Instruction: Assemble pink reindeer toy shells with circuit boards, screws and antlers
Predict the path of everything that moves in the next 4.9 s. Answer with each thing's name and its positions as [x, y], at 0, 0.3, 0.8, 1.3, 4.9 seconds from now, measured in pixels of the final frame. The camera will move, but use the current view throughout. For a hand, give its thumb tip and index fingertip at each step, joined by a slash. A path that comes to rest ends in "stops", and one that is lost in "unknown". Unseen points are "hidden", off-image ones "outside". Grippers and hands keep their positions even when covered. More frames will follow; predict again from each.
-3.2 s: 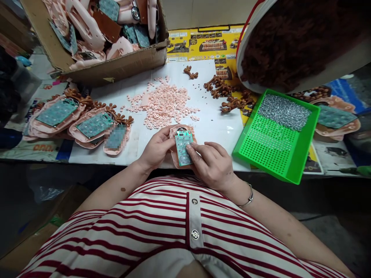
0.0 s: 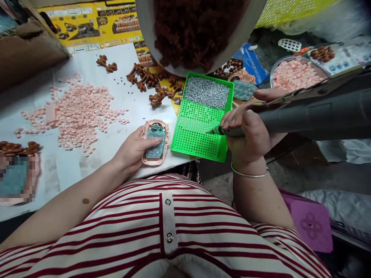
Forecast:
pink toy shell: [155, 143] [155, 143] [155, 149] [154, 151] [154, 152]
green circuit board: [154, 144] [154, 144] [155, 151] stops
gray electric screwdriver: [301, 117] [293, 114] [275, 129] [196, 124] [226, 69]
left hand: [167, 140]/[162, 130] [167, 140]/[162, 129] [166, 146]/[163, 135] [165, 149]/[164, 136] [167, 151]/[164, 140]
right hand: [241, 114]/[249, 96] [235, 115]/[242, 89] [243, 128]/[217, 133] [163, 126]/[166, 100] [144, 100]/[151, 90]

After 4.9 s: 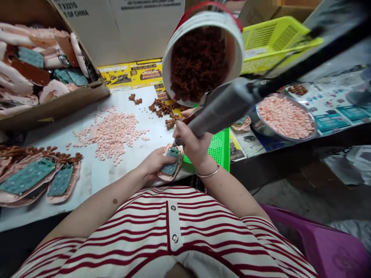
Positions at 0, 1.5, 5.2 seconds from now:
gray electric screwdriver: [219, 110] [218, 126] hidden
left hand: [181, 161]/[178, 154] [180, 161]/[178, 153] [178, 154]/[176, 150]
right hand: [173, 125]/[175, 119] [183, 132]/[186, 120] unknown

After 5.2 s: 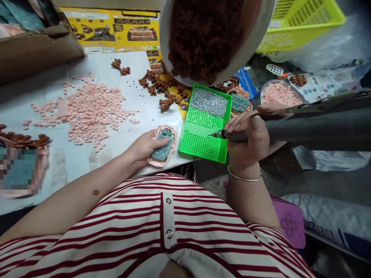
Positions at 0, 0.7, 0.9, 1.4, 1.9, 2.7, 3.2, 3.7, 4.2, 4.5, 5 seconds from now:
pink toy shell: [162, 146] [163, 145] [163, 144] [163, 142] [163, 141] [163, 142] [161, 144] [127, 151] [120, 153] [118, 152] [122, 153]
green circuit board: [162, 148] [163, 146] [162, 145] [163, 143] [163, 143] [163, 143] [161, 146] [128, 153] [121, 153] [118, 153] [115, 157]
gray electric screwdriver: hidden [301, 125] [295, 127] [249, 154] [227, 157] [222, 159] [268, 168] [346, 123] stops
brown plastic antler: hidden hidden hidden hidden hidden hidden hidden hidden hidden [159, 111] [131, 124]
left hand: [174, 141]/[171, 136] [174, 139]/[170, 134] [173, 138]/[168, 132] [174, 135]/[167, 130] [174, 137]/[170, 130] [174, 136]/[170, 130] [170, 138]/[167, 134] [135, 145]/[138, 137] [123, 145]/[134, 139] [120, 143]/[130, 136] [114, 149]/[126, 135]

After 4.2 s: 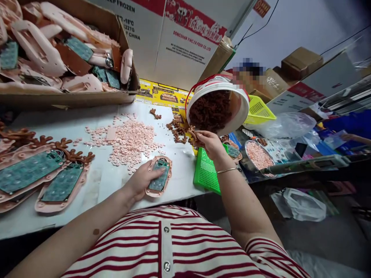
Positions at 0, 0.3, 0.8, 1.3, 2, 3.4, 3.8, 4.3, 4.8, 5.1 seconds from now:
pink toy shell: [158, 176] [157, 175] [161, 176] [161, 176] [167, 188] [161, 184] [161, 183] [161, 186] stops
green circuit board: [158, 177] [157, 176] [161, 178] [160, 177] [168, 192] [161, 186] [161, 186] [161, 188] stops
brown plastic antler: hidden [189, 149] [168, 154] [181, 161] [180, 172] [173, 164] [176, 160] [176, 163] [176, 167] [175, 167]
left hand: [169, 169]/[166, 166] [168, 167]/[164, 164] [167, 172]/[167, 162] [168, 172]/[169, 165] [175, 196]/[180, 184] [174, 184]/[172, 177] [174, 182]/[172, 177] [173, 186]/[171, 181] [173, 192]/[172, 188] [174, 191]/[172, 189]
right hand: [192, 134]/[190, 136] [190, 143]/[188, 143] [173, 164]/[172, 165] [183, 161]/[183, 155] [175, 161]/[176, 166] [176, 173]/[178, 168] [177, 170]/[177, 167] [178, 171]/[177, 167] [175, 173]/[173, 164] [173, 172]/[171, 164]

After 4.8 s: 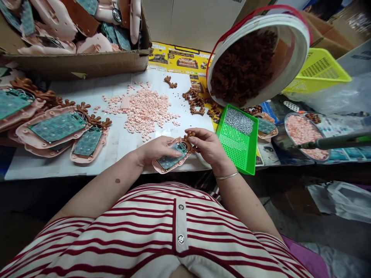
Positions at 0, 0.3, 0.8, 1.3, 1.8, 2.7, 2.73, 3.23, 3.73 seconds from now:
pink toy shell: [173, 155] [172, 154] [172, 154] [171, 154] [171, 146] [166, 140] [168, 140] [66, 125] [60, 129]
green circuit board: [172, 157] [171, 155] [172, 156] [171, 154] [171, 147] [165, 139] [166, 139] [72, 124] [63, 129]
brown plastic antler: [189, 134] [188, 134] [186, 132] [182, 133] [175, 122] [160, 113] [161, 113] [61, 105] [42, 103]
brown plastic antler: [191, 144] [190, 143] [190, 141] [188, 142] [186, 128] [175, 115] [176, 115] [78, 103] [73, 109]
stack of assembled reindeer shells: [54, 130] [54, 130] [54, 130] [54, 130] [54, 130] [54, 130] [54, 130] [54, 130] [50, 146]
left hand: [185, 157]/[184, 156] [185, 157]/[183, 157] [185, 154]/[184, 153] [184, 153]/[182, 151] [184, 138]/[180, 138] [173, 128]/[168, 123] [173, 129]/[167, 123] [77, 121]/[71, 112] [63, 120]/[35, 98]
right hand: [188, 139]/[186, 132] [186, 138]/[184, 132] [188, 130]/[183, 131] [184, 140]/[187, 139] [205, 105]/[205, 109] [178, 125]/[175, 132] [177, 130]/[174, 136] [143, 155]/[149, 150] [74, 147]/[107, 133]

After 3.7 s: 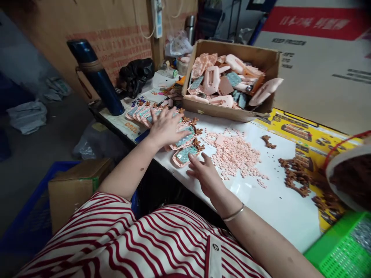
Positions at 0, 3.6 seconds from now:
assembled reindeer shell with board and antlers: [185, 155] [171, 125]
stack of assembled reindeer shells: [173, 143] [163, 114]
left hand: [189, 133]/[184, 117] [143, 96]/[139, 91]
right hand: [188, 153]/[198, 152] [162, 131]/[168, 111]

